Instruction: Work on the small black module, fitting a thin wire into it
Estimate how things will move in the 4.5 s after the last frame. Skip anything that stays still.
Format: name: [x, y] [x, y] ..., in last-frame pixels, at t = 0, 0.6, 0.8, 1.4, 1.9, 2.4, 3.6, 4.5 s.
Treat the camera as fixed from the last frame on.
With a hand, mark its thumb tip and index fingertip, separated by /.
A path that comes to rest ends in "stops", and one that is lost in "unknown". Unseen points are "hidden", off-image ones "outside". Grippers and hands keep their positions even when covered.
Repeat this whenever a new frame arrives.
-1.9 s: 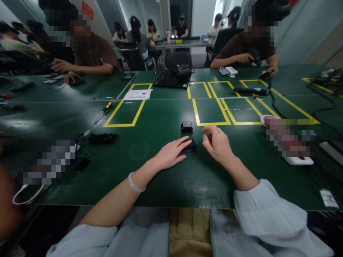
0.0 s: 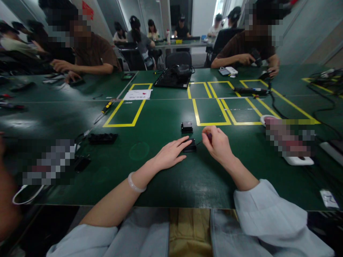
left hand: [185, 156]/[193, 142] [186, 156]/[193, 141] [185, 156]/[193, 141] [185, 156]/[193, 142] [186, 156]/[193, 142] [186, 156]/[193, 142] [187, 152]/[193, 142] [195, 147]/[194, 138]

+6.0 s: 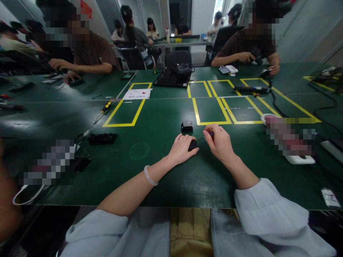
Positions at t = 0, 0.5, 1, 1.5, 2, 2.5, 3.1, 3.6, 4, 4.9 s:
right hand: [205, 132]/[204, 132] [204, 132]/[204, 132] [204, 131]/[205, 132] [203, 132]/[204, 133] [204, 131]/[204, 132] [203, 131]/[203, 130] [203, 131]/[202, 131] [202, 130]/[202, 131] [203, 128]/[203, 128] [200, 125]/[204, 128]

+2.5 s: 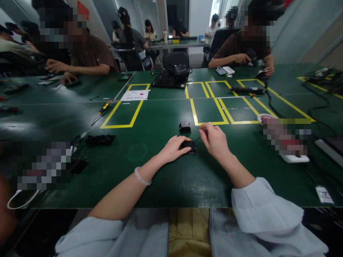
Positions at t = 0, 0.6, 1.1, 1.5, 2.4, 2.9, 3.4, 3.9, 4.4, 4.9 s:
right hand: [200, 131]/[200, 131] [200, 132]/[199, 132] [199, 130]/[200, 132] [200, 128]/[200, 128] [197, 126]/[201, 129] [197, 126]/[195, 126] [195, 123]/[193, 122] [195, 128]/[195, 130] [195, 127]/[193, 125] [195, 126]/[195, 126]

